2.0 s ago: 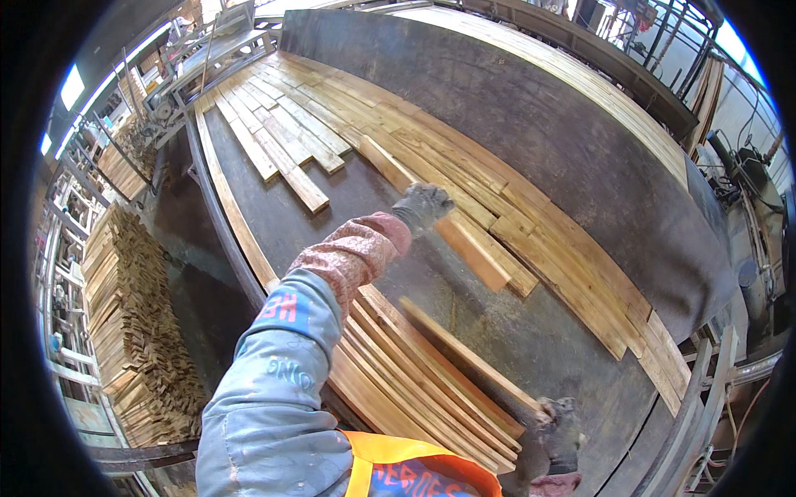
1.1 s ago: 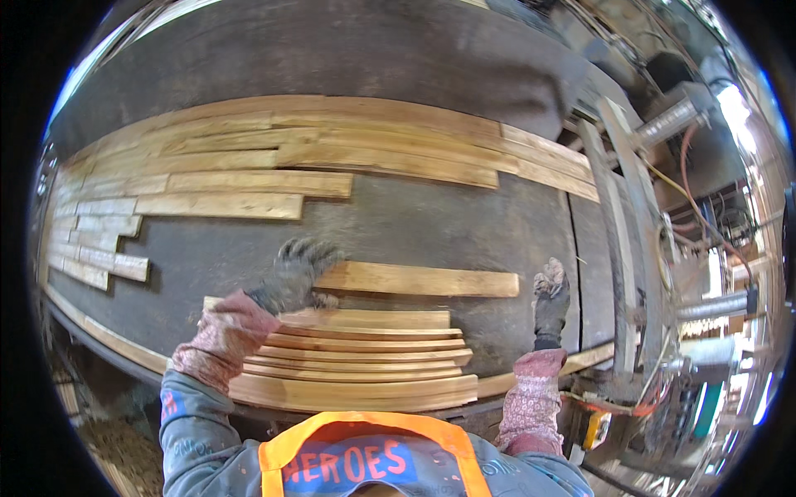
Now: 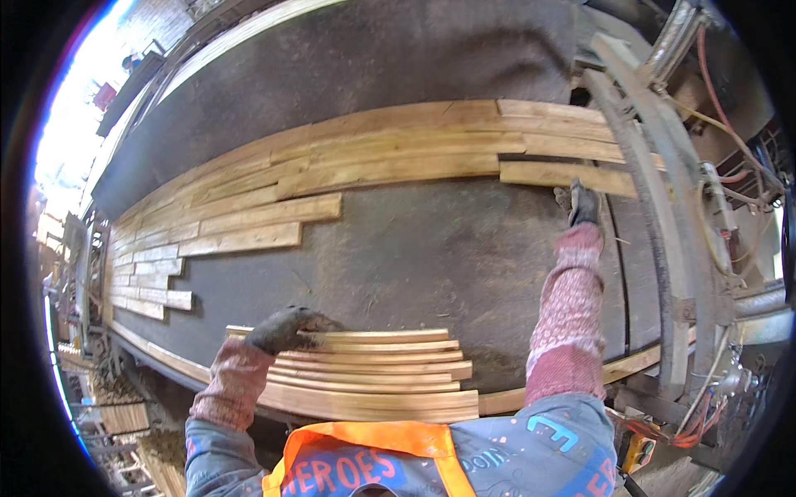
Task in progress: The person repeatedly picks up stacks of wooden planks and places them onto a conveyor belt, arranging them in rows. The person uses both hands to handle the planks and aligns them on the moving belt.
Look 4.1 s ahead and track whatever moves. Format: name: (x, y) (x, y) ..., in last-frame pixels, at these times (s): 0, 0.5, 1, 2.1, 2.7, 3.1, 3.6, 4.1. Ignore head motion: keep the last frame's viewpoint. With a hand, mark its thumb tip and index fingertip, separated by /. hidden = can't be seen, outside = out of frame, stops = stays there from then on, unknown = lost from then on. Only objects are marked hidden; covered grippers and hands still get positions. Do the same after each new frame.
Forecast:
light wooden plank: (348, 335) (371, 265) (398, 258) (578, 290) (586, 320) (594, 320) (546, 320) (432, 229)
light wooden plank: hidden (344, 340) (336, 349) (482, 256) (410, 263) (427, 250) (452, 190) (449, 186)
left hand: (322, 348)/(328, 332) (379, 343)/(378, 306) (322, 350)/(332, 340) (406, 271)/(416, 252) (401, 302)/(396, 257) (429, 264)/(434, 226) (412, 207)/(413, 187) (297, 214)/(291, 192)
right hand: (580, 178)/(574, 184) (457, 254)/(458, 225) (407, 284)/(397, 238) (571, 343)/(568, 308) (588, 330)/(588, 316) (596, 319)/(593, 318) (577, 314)/(573, 301) (430, 235)/(429, 234)

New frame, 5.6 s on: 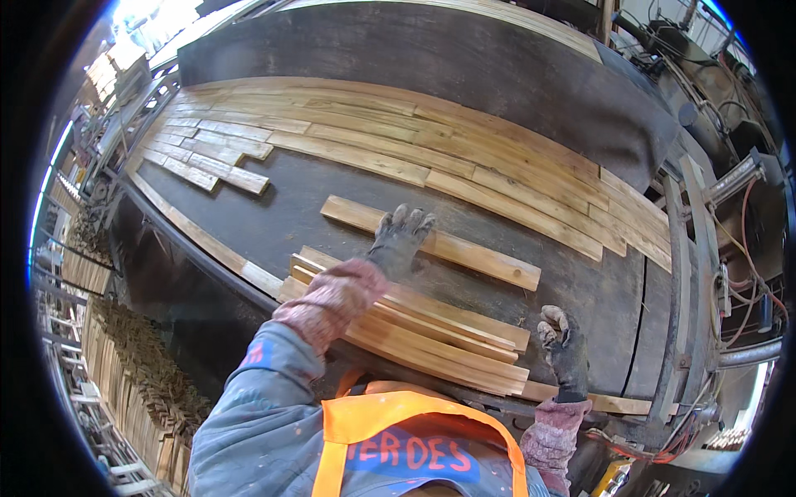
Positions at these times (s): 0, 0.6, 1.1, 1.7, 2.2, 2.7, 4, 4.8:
light wooden plank: (430, 242) (579, 280) (647, 277) (650, 262) stops
light wooden plank: (423, 306) (439, 310) (475, 271) (474, 252) (613, 309) (650, 275) (639, 273) (639, 273)
light wooden plank: hidden hidden (439, 319) (439, 319) (426, 314) (411, 319) (351, 176) (350, 173)
light wooden plank: hidden hidden hidden hidden (429, 331) (429, 331) (495, 309) (514, 228)
light wooden plank: hidden hidden hidden hidden hidden hidden (400, 345) (419, 309)
left hand: (424, 255)/(430, 226) (440, 309)/(450, 277) (475, 265)/(476, 252) (497, 348)/(512, 318) (401, 356)/(419, 302) (405, 324)/(406, 310) (339, 183)/(343, 165) (387, 314)/(419, 279)
right hand: (544, 326)/(549, 311) (580, 315)/(574, 307) (657, 284)/(653, 285) (575, 265)/(576, 252) (620, 330)/(631, 298) (612, 261)/(623, 236) (534, 343)/(542, 306) (475, 322)/(480, 277)

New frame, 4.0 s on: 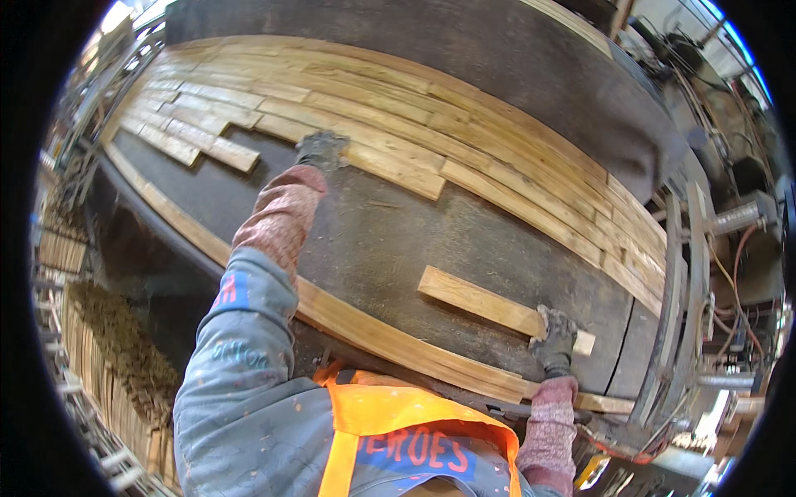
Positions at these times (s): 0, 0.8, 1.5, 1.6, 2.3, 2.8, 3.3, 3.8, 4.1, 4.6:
light wooden plank: (498, 308) (525, 229) (525, 229) (525, 229) (525, 229) (524, 210) (521, 205) (620, 112) (542, 207) (519, 236)
light wooden plank: (398, 338) (421, 304) (535, 273) (497, 310) (520, 256) (493, 260) (491, 254) (511, 222) (505, 206) (505, 206)
left hand: (341, 163)/(346, 142) (398, 318)/(434, 282) (491, 287)/(508, 253) (508, 301)/(529, 269) (511, 280)/(536, 247) (506, 264)/(515, 247) (508, 265)/(519, 251) (502, 219)/(518, 205) (506, 245)/(508, 234) (489, 229)/(505, 209)
right hand: (532, 343)/(542, 308) (490, 330)/(495, 283) (554, 337)/(559, 308) (522, 351)/(538, 316) (606, 311)/(605, 312) (538, 242)/(553, 210) (547, 230)/(545, 211) (640, 197)/(646, 173) (574, 284)/(590, 237) (559, 253)/(558, 237)

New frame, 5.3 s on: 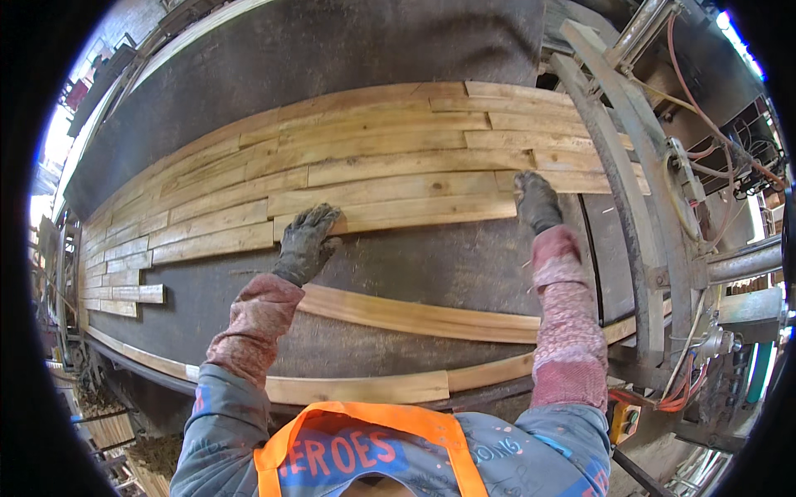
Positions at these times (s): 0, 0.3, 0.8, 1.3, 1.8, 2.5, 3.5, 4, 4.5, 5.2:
light wooden plank: (417, 318) (409, 317) (418, 326) (498, 280) (572, 221) (539, 248) stops
light wooden plank: (342, 390) (342, 390) (342, 390) (342, 390) (325, 399) (301, 321) (170, 271) (181, 275) stops
light wooden plank: hidden hidden hidden hidden hidden (310, 408) (276, 408) (271, 411) (314, 321) (200, 339)
left hand: (338, 241)/(337, 211) (352, 333)/(354, 288) (370, 327)/(363, 288) (413, 347)/(418, 289) (300, 423)/(299, 384) (285, 359)/(261, 321) (262, 415)/(255, 399) (252, 424)/(253, 408) (289, 388)/(274, 365) (247, 434)/(233, 416)
right hand: (516, 183)/(521, 179) (508, 259)/(509, 239) (491, 330)/(488, 319) (455, 310)/(442, 311) (598, 219)/(593, 220) (371, 351)/(353, 319) (196, 304)/(190, 280) (183, 315)/(179, 295) (304, 339)/(295, 301) (197, 345)/(178, 319)

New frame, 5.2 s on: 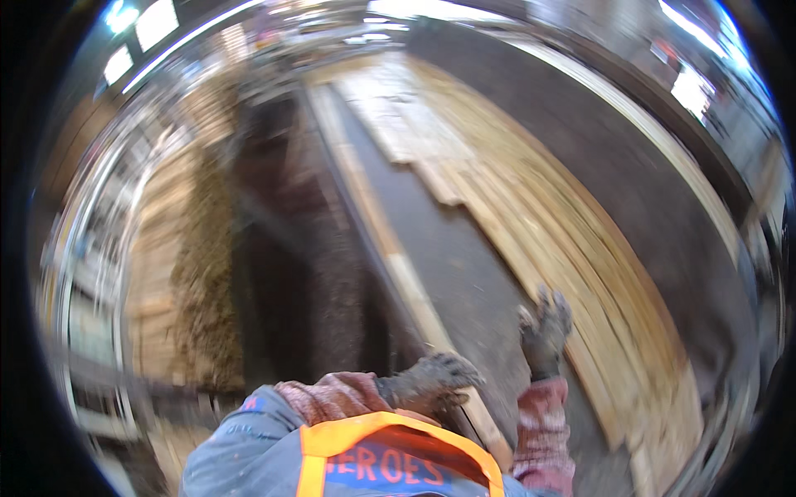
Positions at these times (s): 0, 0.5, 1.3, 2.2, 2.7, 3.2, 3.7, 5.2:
light wooden plank: (566, 335) hidden hidden hidden hidden hidden hidden (634, 396)
bundle of wooden planks: hidden (173, 294) (173, 294) (168, 295) (172, 300) (160, 285) (199, 203) (626, 290)
left hand: (461, 399)/(481, 381) (287, 332)/(293, 319) (181, 274)/(171, 289) (171, 290)/(155, 294) (160, 301)/(160, 317) (146, 289)/(156, 297) (173, 240)/(179, 235) (640, 329)/(630, 320)
right hand: (521, 313)/(544, 288) (296, 307)/(283, 290) (182, 261)/(187, 264) (173, 268)/(176, 263) (170, 287)/(173, 273) (151, 269)/(147, 260) (174, 225)/(191, 191) (664, 340)/(668, 326)

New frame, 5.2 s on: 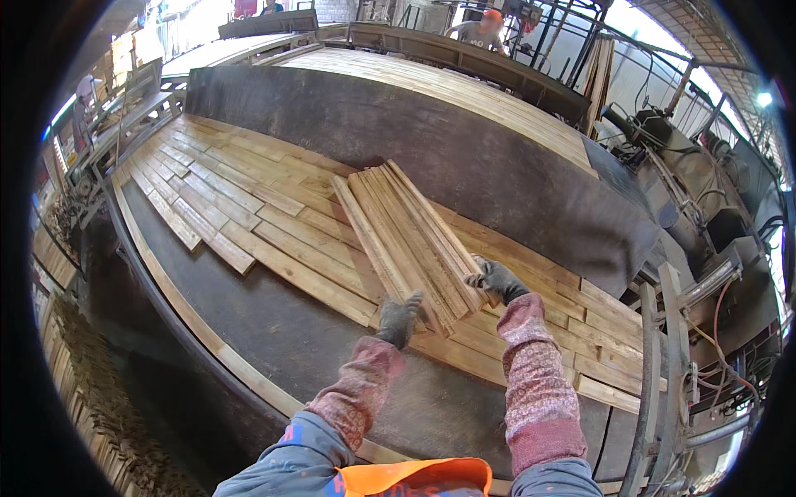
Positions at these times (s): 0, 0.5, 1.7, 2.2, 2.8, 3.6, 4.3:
light wooden plank: hidden (511, 301) (582, 417) stops
light wooden plank: hidden (348, 230) (480, 309) (285, 329) (313, 318) (303, 318) (279, 320)
light wooden plank: hidden (374, 239) (515, 308) (508, 350) (499, 396) (449, 415) (449, 415)
light wooden plank: hidden hidden (367, 264) (367, 264) (367, 264) (357, 265) (303, 289)
left hand: (415, 287)/(404, 281) (388, 301)/(380, 286) (458, 423)/(460, 416) (381, 480)/(388, 460) (281, 308)/(274, 289) (272, 315)/(267, 292) (289, 333)/(292, 308)
right hand: (464, 280)/(468, 260) (522, 374)/(511, 357) (512, 364)/(516, 345) (339, 381)/(328, 345) (489, 409)/(496, 400) (382, 353)/(400, 347) (292, 394)/(319, 371)

